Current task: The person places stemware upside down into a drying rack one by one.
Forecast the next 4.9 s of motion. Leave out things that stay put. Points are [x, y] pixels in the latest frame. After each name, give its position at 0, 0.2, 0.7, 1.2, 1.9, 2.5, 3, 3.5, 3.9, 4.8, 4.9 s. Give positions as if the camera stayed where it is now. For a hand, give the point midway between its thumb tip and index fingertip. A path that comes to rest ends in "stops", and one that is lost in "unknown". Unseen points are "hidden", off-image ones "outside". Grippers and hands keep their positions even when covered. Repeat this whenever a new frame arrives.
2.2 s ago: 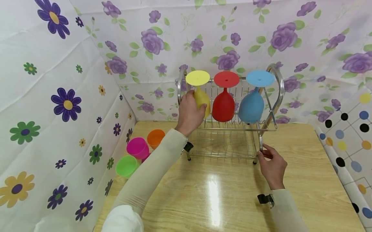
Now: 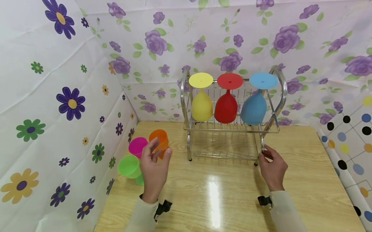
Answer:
green plastic wine glass: [132, 169] [132, 169] [132, 169] [132, 169] [138, 168] [142, 168] [169, 163] [201, 167] [214, 170] [222, 170] [223, 168]
left hand: [163, 143] [152, 151] [127, 172] [128, 172] [135, 167] [136, 168] [161, 164] [191, 169] [207, 172] [214, 172] [214, 171]
right hand: [259, 147] [259, 147] [258, 148] [258, 148] [260, 151] [258, 154] [251, 158] [244, 163] [234, 167] [231, 174] [233, 173]

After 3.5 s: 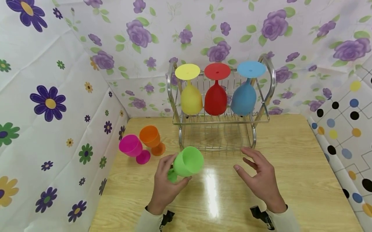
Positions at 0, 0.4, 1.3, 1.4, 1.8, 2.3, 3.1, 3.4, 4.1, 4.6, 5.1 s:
green plastic wine glass: [186, 165] [201, 166] [210, 165] [211, 164] [213, 159] [212, 162] [210, 159] [210, 156] [214, 148] [219, 143] [223, 137]
left hand: [183, 164] [199, 167] [206, 166] [205, 166] [202, 168] [205, 161] [206, 158] [206, 154] [212, 148] [216, 143] [219, 138]
right hand: [235, 156] [226, 161] [222, 167] [225, 166] [231, 161] [230, 162] [232, 161] [239, 157] [246, 146] [251, 139] [250, 137]

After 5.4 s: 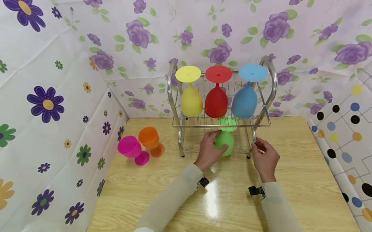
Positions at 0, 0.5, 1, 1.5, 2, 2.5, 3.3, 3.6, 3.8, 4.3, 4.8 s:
green plastic wine glass: [225, 137] [230, 136] [234, 135] stops
left hand: [222, 137] [227, 134] [230, 135] [231, 137] [226, 138] [201, 142] [157, 151] [135, 154] [128, 153] [130, 146] [128, 150]

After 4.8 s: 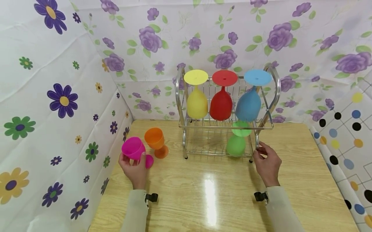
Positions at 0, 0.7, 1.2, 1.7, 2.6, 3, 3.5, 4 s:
pink plastic wine glass: [136, 151] [137, 157] [154, 158] [182, 160] [213, 167] [220, 171] [220, 166] [218, 162]
left hand: [134, 150] [134, 155] [151, 157] [179, 159] [215, 168] [223, 173] [218, 170] [206, 168]
right hand: [254, 145] [252, 147] [252, 150] [248, 153] [228, 169] [226, 172] [231, 169] [232, 165]

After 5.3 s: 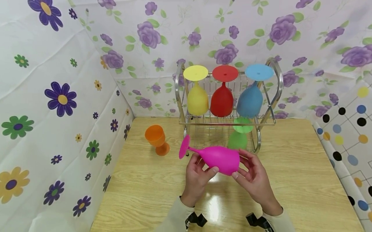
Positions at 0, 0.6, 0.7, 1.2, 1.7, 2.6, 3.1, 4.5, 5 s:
pink plastic wine glass: [214, 158] [212, 152] [212, 150] [212, 146] [216, 141] [219, 134] stops
left hand: [210, 157] [210, 152] [210, 151] [211, 149] [213, 144] [216, 135] [216, 135] [192, 140] [170, 144]
right hand: [233, 160] [243, 152] [245, 151] [251, 147] [255, 142] stops

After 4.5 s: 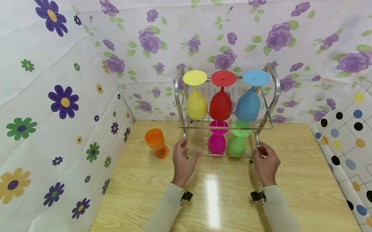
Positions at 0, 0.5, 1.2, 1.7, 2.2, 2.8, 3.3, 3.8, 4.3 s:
orange plastic wine glass: [157, 142] [157, 142] [157, 142] [156, 141] [155, 141] [162, 144] [177, 150] [194, 155] [206, 164]
left hand: [191, 143] [169, 146] [154, 143] [154, 141] [154, 141] [160, 145] [174, 151] [191, 156] [206, 165]
right hand: [254, 144] [254, 144] [254, 144] [254, 144] [254, 144] [253, 145] [251, 149] [237, 157] [223, 167]

